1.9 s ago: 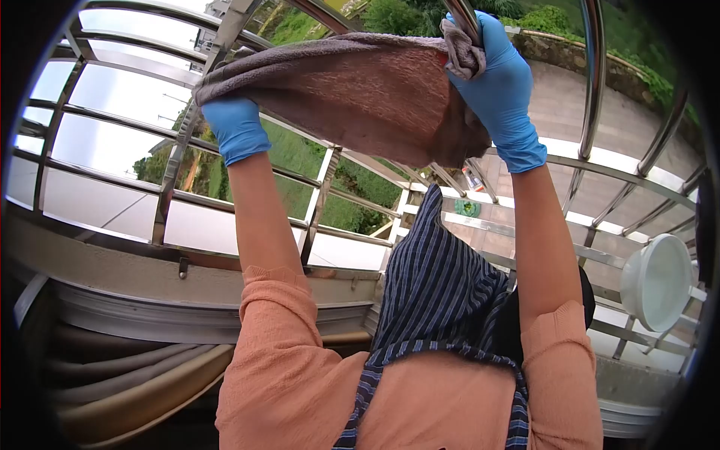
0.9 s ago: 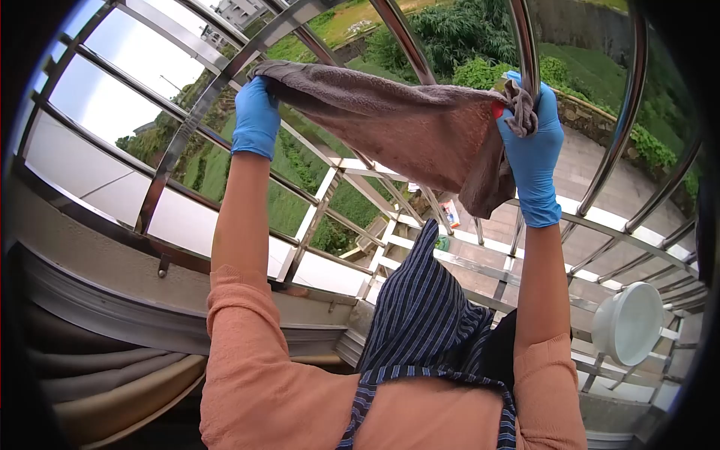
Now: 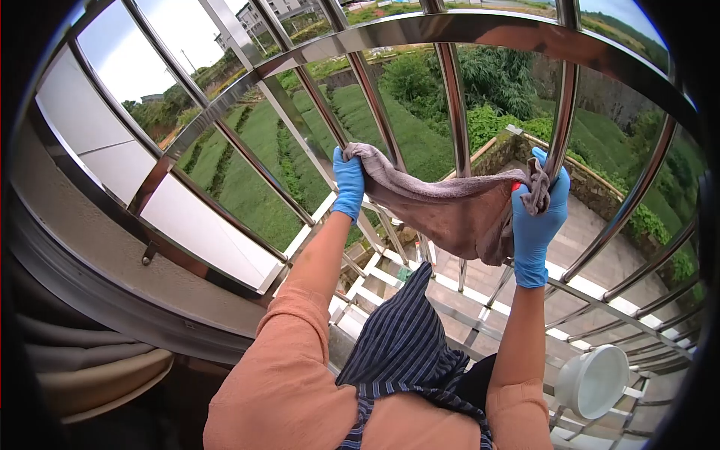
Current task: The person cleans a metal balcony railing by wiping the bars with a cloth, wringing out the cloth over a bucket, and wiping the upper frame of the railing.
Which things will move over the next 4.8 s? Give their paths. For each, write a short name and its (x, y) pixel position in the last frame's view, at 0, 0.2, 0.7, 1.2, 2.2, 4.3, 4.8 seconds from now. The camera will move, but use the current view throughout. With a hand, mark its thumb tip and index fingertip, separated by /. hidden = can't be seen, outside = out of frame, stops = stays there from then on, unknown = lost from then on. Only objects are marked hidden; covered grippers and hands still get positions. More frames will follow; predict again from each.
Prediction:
gray-purple cleaning cloth: (450, 210) (454, 217) (418, 196) (407, 187) (433, 214) hidden hidden
left hand: (355, 150)/(351, 146) (364, 174)/(363, 164) (300, 76)/(293, 65) (332, 81)/(275, 75) (345, 140)/(342, 128) unknown
right hand: (524, 184)/(546, 156) (522, 183)/(545, 155) (527, 169)/(564, 145) (527, 174)/(563, 145) (528, 180)/(563, 148) unknown

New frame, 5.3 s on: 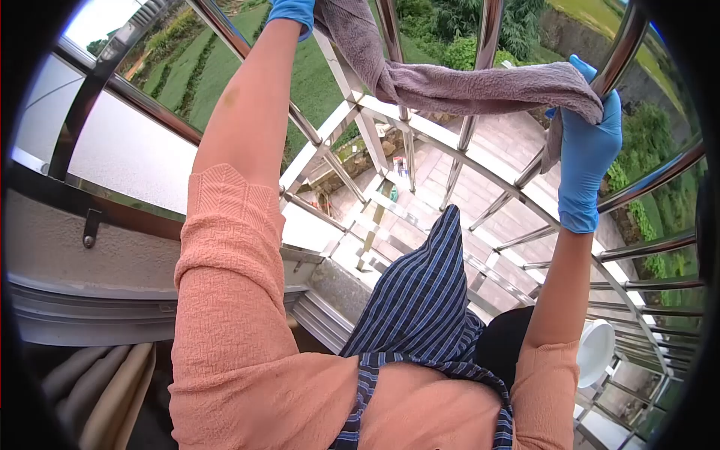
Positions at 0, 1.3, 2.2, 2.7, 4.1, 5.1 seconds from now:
gray-purple cleaning cloth: (444, 89) (436, 92) (423, 79) (442, 120) (462, 120) (478, 132)
left hand: outside outside outside (302, 23)/(324, 21) (325, 88)/(328, 81) (358, 79)/(318, 63)
right hand: (562, 86)/(579, 67) (560, 93)/(585, 78) (558, 91)/(584, 78) (559, 91)/(586, 79) (562, 92)/(586, 79) (558, 97)/(578, 83)

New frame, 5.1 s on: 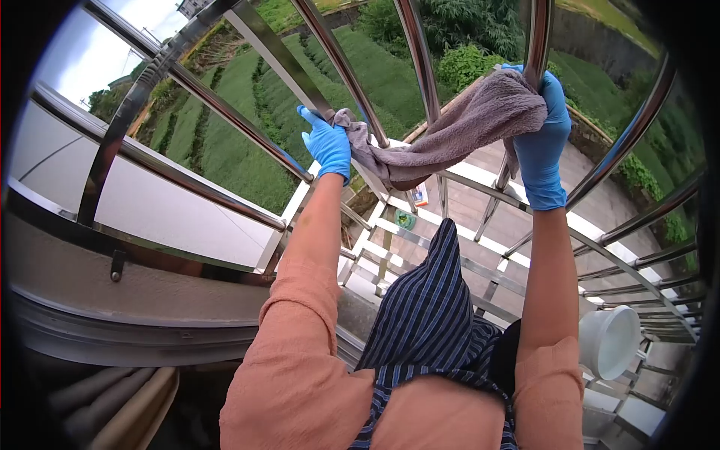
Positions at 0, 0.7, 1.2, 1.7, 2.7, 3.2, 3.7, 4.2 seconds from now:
gray-purple cleaning cloth: (444, 144) (395, 132) (434, 162) (394, 199) (364, 92) (384, 100) (388, 86) (372, 105)
left hand: (338, 116)/(299, 107) (276, 31)/(230, 36) (335, 141)/(328, 130) (282, 165)/(290, 152) outside outside outside outside
right hand: (502, 90)/(517, 69) (499, 92)/(522, 71) (500, 106)/(521, 80) (493, 151)/(507, 138) (493, 153)/(503, 142) (495, 156)/(505, 143) stops

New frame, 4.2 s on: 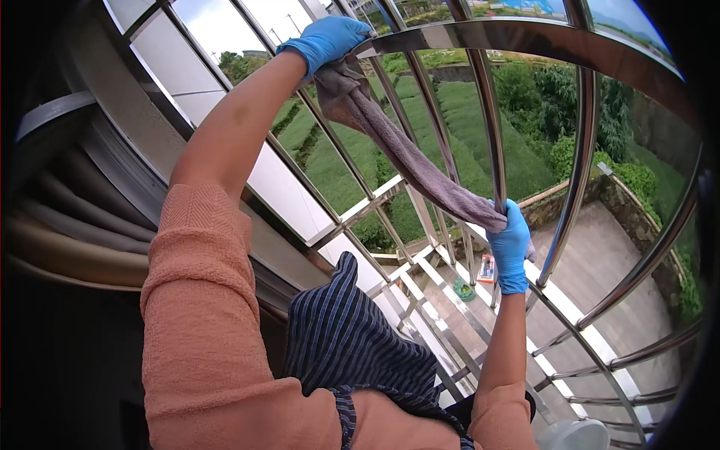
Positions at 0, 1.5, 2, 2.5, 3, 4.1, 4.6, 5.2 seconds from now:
gray-purple cleaning cloth: (398, 152) (392, 135) (399, 162) (402, 162) (367, 178) (410, 154) (398, 147) (406, 121)
left hand: (361, 36)/(367, 33) (369, 14)/(363, 18) (402, 82)/(395, 86) (369, 32)/(369, 44) (311, 65)/(309, 65) (367, 35)/(354, 22) (342, 47)/(341, 45) (336, 42)/(345, 37)

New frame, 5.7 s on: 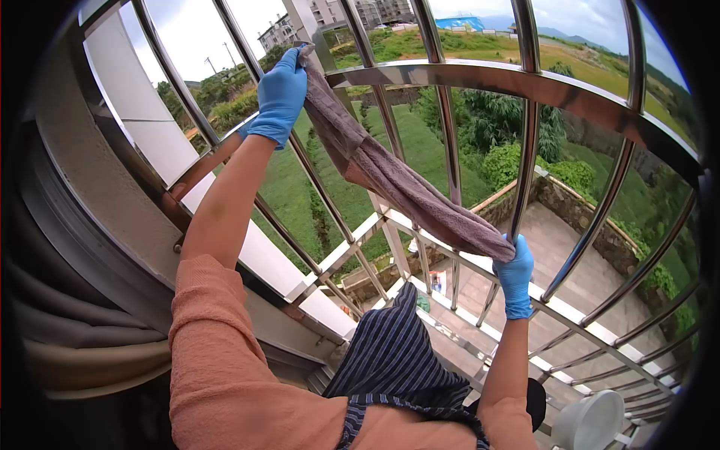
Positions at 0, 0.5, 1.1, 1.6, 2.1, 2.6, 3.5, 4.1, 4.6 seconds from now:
gray-purple cleaning cloth: (388, 180) (403, 180) (405, 203) (434, 242) (463, 286) (522, 329) (594, 409) (573, 400) (601, 399)
left hand: (301, 64)/(298, 47) (313, 44)/(297, 52) (333, 70)/(328, 76) unknown

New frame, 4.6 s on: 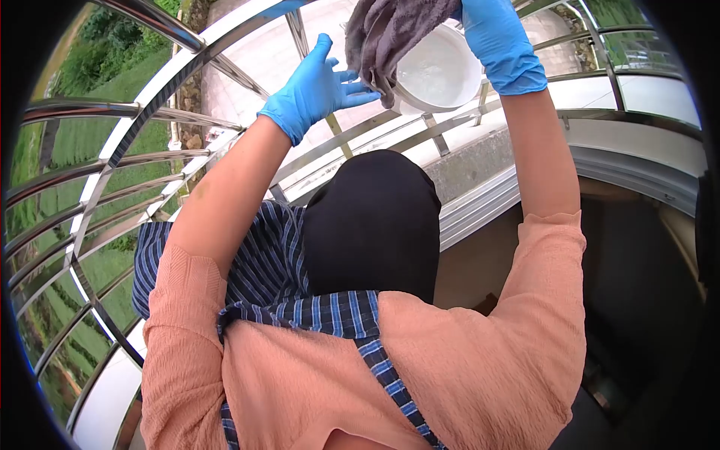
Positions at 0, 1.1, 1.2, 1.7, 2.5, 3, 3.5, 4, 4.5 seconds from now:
gray-purple cleaning cloth: (388, 34) (383, 73) (384, 72) (353, 47) (267, 97) (265, 91) (266, 79) (267, 87) (281, 87)
left hand: (333, 36)/(352, 59) (322, 43)/(333, 62) (325, 43)/(334, 64) (302, 22)/(354, 21) (246, 85)/(266, 65) (237, 81)/(256, 65) (217, 78)/(245, 68) (237, 99)/(269, 86) (251, 99)/(291, 76)
right hand: outside (411, 75)/(410, 69) (410, 74)/(411, 70) (348, 4)/outside (285, 57)/(266, 48) (270, 54)/(263, 61) (278, 34)/(271, 36) (269, 32)/(257, 36) (276, 30)/(256, 46)

